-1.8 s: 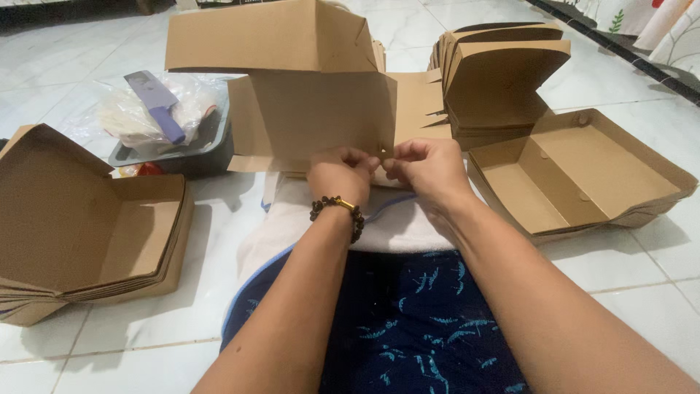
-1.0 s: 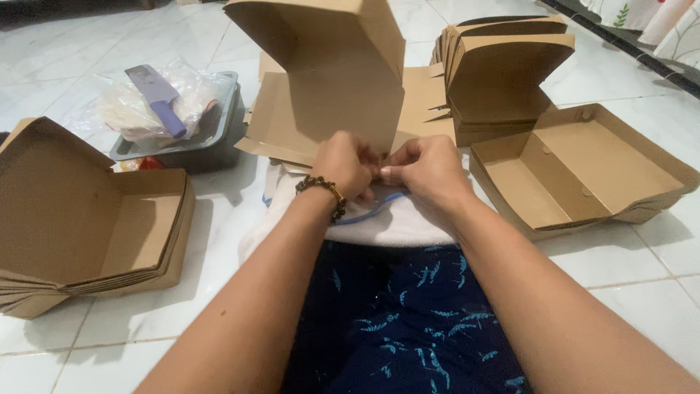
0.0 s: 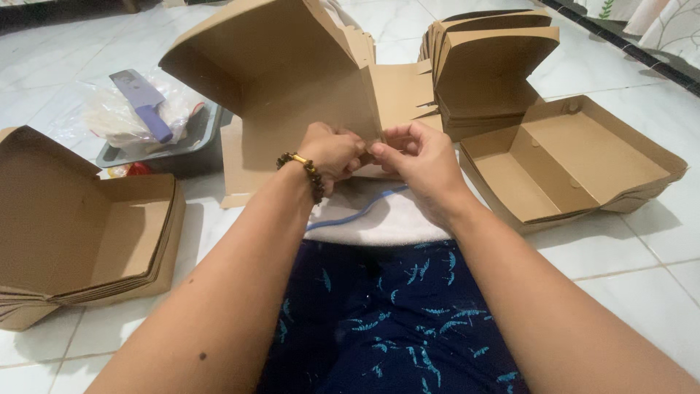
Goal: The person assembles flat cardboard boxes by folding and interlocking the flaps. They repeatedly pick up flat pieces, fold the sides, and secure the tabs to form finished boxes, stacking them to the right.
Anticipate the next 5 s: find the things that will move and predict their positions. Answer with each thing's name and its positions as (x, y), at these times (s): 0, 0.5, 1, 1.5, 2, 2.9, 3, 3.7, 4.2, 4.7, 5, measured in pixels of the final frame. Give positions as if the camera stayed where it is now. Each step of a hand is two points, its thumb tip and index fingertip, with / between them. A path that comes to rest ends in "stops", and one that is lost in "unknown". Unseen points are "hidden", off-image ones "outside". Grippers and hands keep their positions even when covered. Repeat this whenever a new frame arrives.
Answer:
brown cardboard clamshell box: (295, 104) (294, 111) (339, 109) (348, 116) (333, 111) (339, 114) (320, 122) (282, 112) (277, 120) (273, 117) (272, 123)
left hand: (363, 144)/(365, 148) (367, 129)/(363, 139) (390, 160)/(383, 155) (414, 179)/(399, 175) (392, 169)/(396, 158) (349, 185)/(344, 177) (378, 185)/(371, 173) (379, 104)/(367, 91) (372, 96)/(365, 91) (379, 100)/(376, 88) (381, 101)/(373, 103)
right hand: (374, 149)/(379, 139) (372, 148)/(375, 146) (402, 115)/(372, 136) (417, 112)/(401, 126) (412, 119)/(375, 135) (380, 130)/(362, 141) (388, 117)/(368, 135) (392, 129)/(389, 127) (394, 113)/(396, 111) (393, 104)/(393, 107) (388, 102)/(390, 108)

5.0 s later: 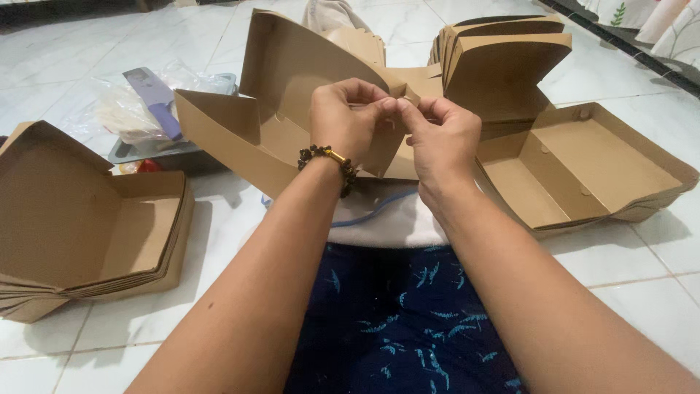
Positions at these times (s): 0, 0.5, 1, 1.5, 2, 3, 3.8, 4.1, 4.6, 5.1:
brown cardboard clamshell box: (284, 120) (280, 119) (301, 156) (278, 110) (283, 120) (295, 121) (370, 111) (371, 111) (350, 114) (342, 136)
left hand: (392, 101)/(384, 103) (383, 93)/(379, 97) (384, 96)/(384, 92) (382, 90)/(384, 95) (404, 84)/(407, 106) (388, 71)/(392, 80) (365, 170)/(349, 178) (365, 140)/(345, 146) (265, 63)/(291, 104) (250, 93)/(293, 109)
right hand: (399, 103)/(401, 109) (396, 105)/(404, 102) (393, 107)/(400, 102) (400, 95)/(398, 98) (393, 97)/(388, 94) (347, 154)/(352, 137) (398, 145)/(408, 113) (407, 150)/(445, 109) (427, 119)/(431, 76) (444, 109)/(422, 91)

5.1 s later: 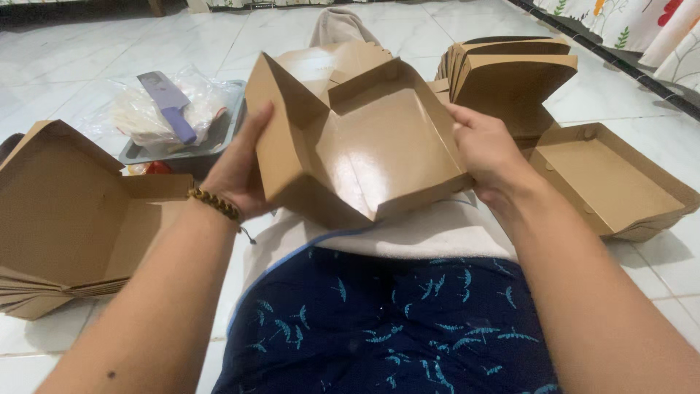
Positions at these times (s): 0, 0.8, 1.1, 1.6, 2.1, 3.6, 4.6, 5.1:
brown cardboard clamshell box: (350, 148) (343, 130) (322, 137) (344, 161) (362, 162) (357, 143) (655, 83) (605, 175)
left hand: (265, 103)/(304, 119) (268, 130)/(311, 117) (253, 142)/(279, 142) (301, 130)/(310, 114) (318, 114)/(329, 111) (285, 119)/(295, 117) (441, 117)/(462, 137) (467, 160)/(497, 192)
right hand: (450, 125)/(429, 107) (368, 131)/(378, 147) (379, 137)/(376, 137) (386, 132)/(362, 124) (410, 132)/(375, 118) (435, 124)/(423, 132) (545, 172)/(537, 153) (503, 225)/(504, 222)

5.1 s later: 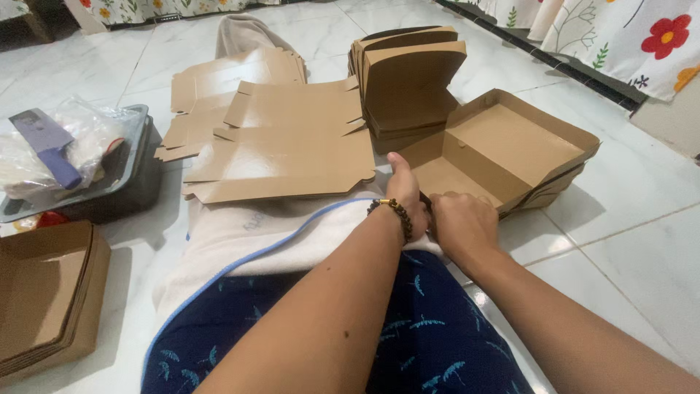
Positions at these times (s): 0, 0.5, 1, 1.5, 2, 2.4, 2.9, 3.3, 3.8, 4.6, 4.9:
brown cardboard clamshell box: (498, 155) (486, 153) (451, 177) stops
brown cardboard box blank: (290, 140) (290, 140) (279, 144) (244, 158) (233, 158) (234, 153) (231, 152) (238, 151) (236, 141) (219, 131) (221, 133)
left hand: (392, 155)/(428, 181) (427, 149)/(429, 159) (323, 204)/(319, 194) (319, 203)/(312, 194) (314, 194)/(310, 191) (324, 145)/(323, 167) (326, 156)/(330, 168) (316, 166)/(323, 167) (284, 159)/(295, 156) (288, 129)/(307, 153) (283, 140)/(291, 139)
right hand: (433, 214)/(434, 210) (414, 189)/(419, 188) (370, 172)/(363, 156) (358, 158)/(372, 147) (330, 162)/(338, 154) (345, 182)/(321, 158) (328, 171)/(327, 160) (341, 172)/(341, 157) (348, 145)/(338, 154) (310, 182)/(316, 197) (305, 185)/(313, 200)

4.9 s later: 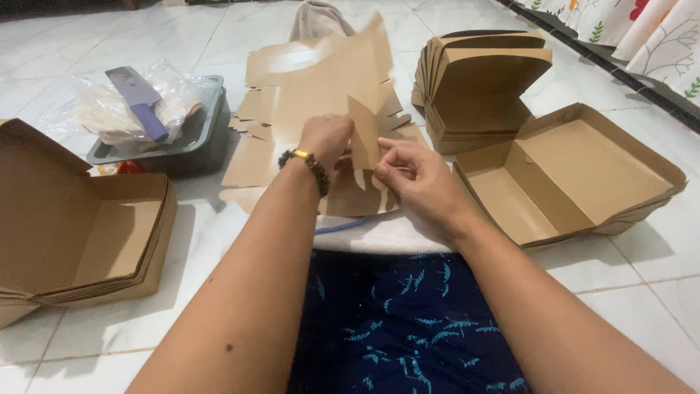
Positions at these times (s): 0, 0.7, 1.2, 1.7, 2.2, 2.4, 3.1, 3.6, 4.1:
brown cardboard box blank: (323, 104) (319, 84) (308, 78) (307, 68) (313, 71) (311, 73) (343, 63) (340, 63) (412, 80)
left hand: (353, 123)/(358, 123) (359, 128)/(347, 125) (354, 123)/(339, 120) (364, 127)/(352, 128) (362, 115)/(364, 132) (358, 115)/(351, 127) (373, 114)/(366, 131) (390, 112)/(379, 113) (390, 159)/(394, 152)
right hand: (376, 167)/(381, 183) (368, 126)/(373, 131) (368, 123)/(381, 129) (379, 117)/(382, 125) (371, 125)/(377, 131) (371, 128)/(372, 127) (415, 113)/(391, 145) (416, 110)/(396, 143) (427, 118)/(451, 101)

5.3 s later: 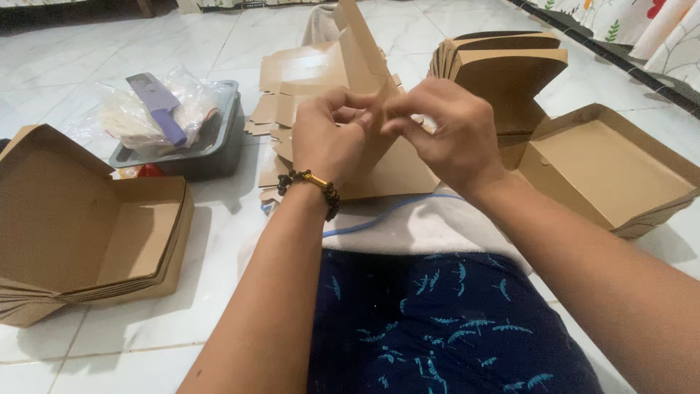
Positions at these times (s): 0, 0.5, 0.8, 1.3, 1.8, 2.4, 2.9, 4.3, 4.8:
brown cardboard box blank: (366, 82) (328, 66) (336, 73) (356, 73) (311, 111) (338, 85) (306, 106) (339, 94) (359, 98)
left hand: (369, 116)/(372, 103) (355, 112)/(366, 94) (386, 90)/(375, 84) (325, 143)/(306, 112) (392, 99)/(345, 63) (350, 92)/(347, 81) (307, 95)/(301, 82) (356, 101)/(352, 113) (370, 94)/(363, 114)
right hand: (391, 116)/(392, 100) (402, 89)/(380, 107) (418, 87)/(401, 98) (434, 107)/(415, 109) (327, 161)/(340, 110) (369, 141)/(375, 108) (347, 140)/(346, 106) (385, 118)/(380, 110) (414, 107)/(388, 155)

